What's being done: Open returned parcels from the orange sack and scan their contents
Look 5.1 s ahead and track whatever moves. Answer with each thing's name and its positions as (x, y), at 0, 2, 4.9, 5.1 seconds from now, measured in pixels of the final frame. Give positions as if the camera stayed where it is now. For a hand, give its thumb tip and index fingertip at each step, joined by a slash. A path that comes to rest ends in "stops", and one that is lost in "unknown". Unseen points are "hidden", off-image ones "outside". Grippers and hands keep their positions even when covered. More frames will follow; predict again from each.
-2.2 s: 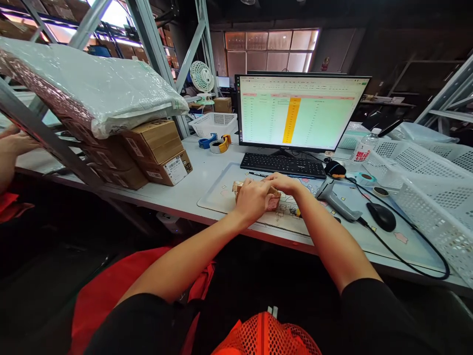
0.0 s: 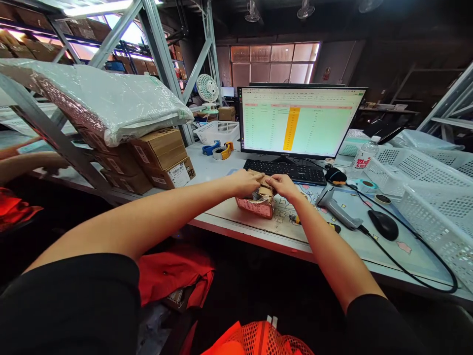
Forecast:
small brown cardboard parcel: (256, 199) (275, 188) hidden hidden
left hand: (252, 192)/(257, 191) (262, 188)/(270, 187) (254, 201)/(252, 193) (261, 215)/(263, 204)
right hand: (263, 178)/(266, 185) (275, 169)/(274, 153) (453, 245)/(452, 224) (359, 214)/(365, 202)

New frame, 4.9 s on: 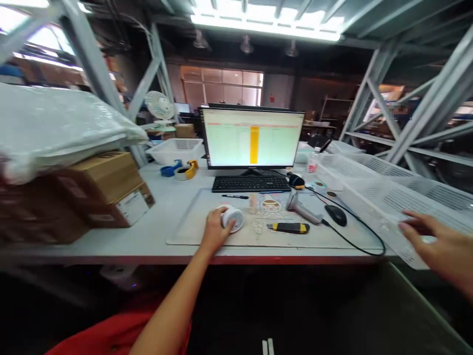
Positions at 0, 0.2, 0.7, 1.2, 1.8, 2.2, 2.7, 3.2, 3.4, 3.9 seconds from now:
round white jar with blue label: (234, 219) (242, 222) (247, 237) (244, 229) (247, 232) stops
grey handheld barcode scanner: (303, 208) (303, 208) (298, 202) (288, 224) (275, 222) (248, 201) (261, 200) (288, 198) (286, 202) (286, 206)
left hand: (233, 219)/(229, 211) (242, 232)/(242, 220) (252, 253)/(249, 231) (242, 221)/(238, 219) (243, 229)/(237, 217) (229, 221)/(227, 215) (232, 216)/(231, 209) (262, 206)/(260, 199) (261, 207)/(260, 201) (259, 209)/(256, 204)
right hand: (380, 220)/(376, 205) (322, 210)/(324, 200) (297, 210)/(302, 205) (294, 235)/(291, 229) (280, 231)/(281, 229) (252, 210)/(258, 210) (266, 207)/(272, 208) (290, 207)/(294, 207) (290, 212)/(293, 210) (290, 215)/(292, 212)

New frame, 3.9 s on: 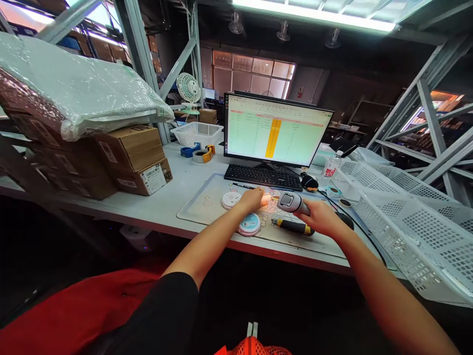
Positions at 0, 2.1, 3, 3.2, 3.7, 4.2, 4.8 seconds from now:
round white jar with blue label: (250, 224) (260, 224) (272, 188) (265, 191) (273, 189) (264, 195) (280, 190)
grey handheld barcode scanner: (293, 203) (306, 192) stops
left hand: (266, 203)/(263, 197) (258, 237)/(255, 212) (272, 180)/(275, 180) (263, 176)/(268, 180) (274, 183)/(276, 180) (264, 180)/(268, 188) (272, 186)/(271, 187)
right hand: (296, 213)/(298, 211) (291, 208)/(291, 198) (268, 195)/(269, 179) (268, 200)/(262, 185) (271, 193)/(269, 184) (273, 205)/(257, 194) (288, 189)/(273, 183)

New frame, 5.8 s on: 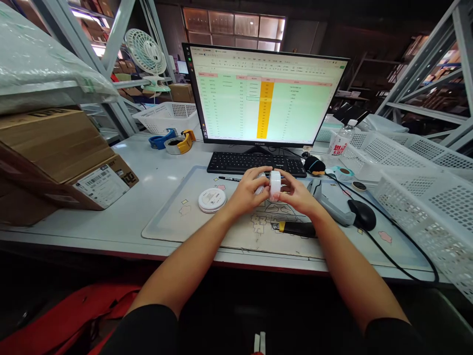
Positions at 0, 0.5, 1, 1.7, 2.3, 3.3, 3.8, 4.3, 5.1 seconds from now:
round white jar with blue label: (274, 185) (279, 186) (260, 190) (260, 193) (278, 203) (272, 191) hidden hidden hidden
round white cosmetic jar: (211, 200) (211, 200) (211, 200) (211, 200) (211, 200) (211, 200) (242, 186) (283, 181) (269, 179)
left hand: (268, 188)/(269, 190) (275, 192)/(276, 190) (252, 164)/(268, 168) (256, 167)/(268, 168) (288, 210)/(298, 195) (274, 191)/(275, 169) (248, 198)/(240, 168) (289, 198)/(287, 163) (267, 171)/(270, 164)
right hand: (273, 195)/(273, 171) (279, 190)/(271, 175) (257, 206)/(258, 173) (263, 206)/(256, 179) unknown

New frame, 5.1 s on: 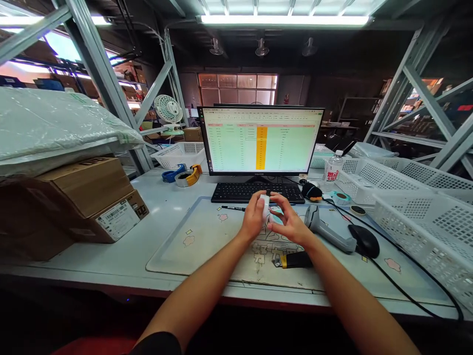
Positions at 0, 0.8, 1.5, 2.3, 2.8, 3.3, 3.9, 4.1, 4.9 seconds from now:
round white cosmetic jar: (265, 208) (286, 204) (288, 204) (266, 214) (262, 213) (262, 217) (262, 219) (266, 211) (266, 212)
left hand: (264, 200)/(267, 194) (261, 195)/(263, 201) (263, 202)/(268, 201) (256, 192)/(269, 193) (258, 194)/(270, 197) (259, 195)/(271, 201) (262, 191)/(271, 204) (264, 193)/(273, 194) (268, 199)/(273, 195)
right hand: (269, 223)/(271, 200) (295, 207)/(282, 194) (297, 203)/(285, 198) (266, 228)/(269, 199) (264, 229)/(263, 199) (265, 230)/(261, 202) (264, 230)/(259, 204) (262, 226)/(266, 197) (262, 225)/(267, 198)

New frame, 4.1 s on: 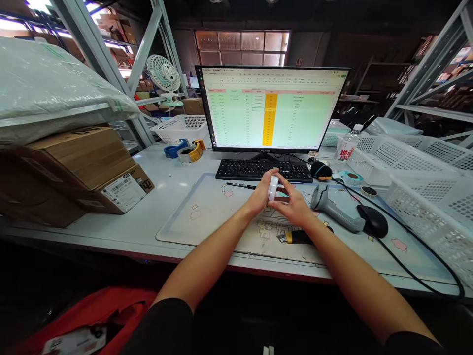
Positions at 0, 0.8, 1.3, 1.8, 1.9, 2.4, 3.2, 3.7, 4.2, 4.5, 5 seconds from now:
left hand: (271, 169)/(280, 171) (275, 175)/(281, 172) (266, 174)/(276, 179) (277, 179)/(282, 169) (281, 182)/(284, 170) unknown
right hand: (268, 203)/(272, 173) (268, 202)/(273, 175) (270, 209)/(262, 187) (273, 194)/(272, 174) (281, 187)/(271, 178) (283, 179)/(273, 182) (289, 176)/(271, 188) (286, 181)/(285, 172) (287, 179)/(284, 172) (281, 187)/(285, 169) (302, 170)/(296, 170)

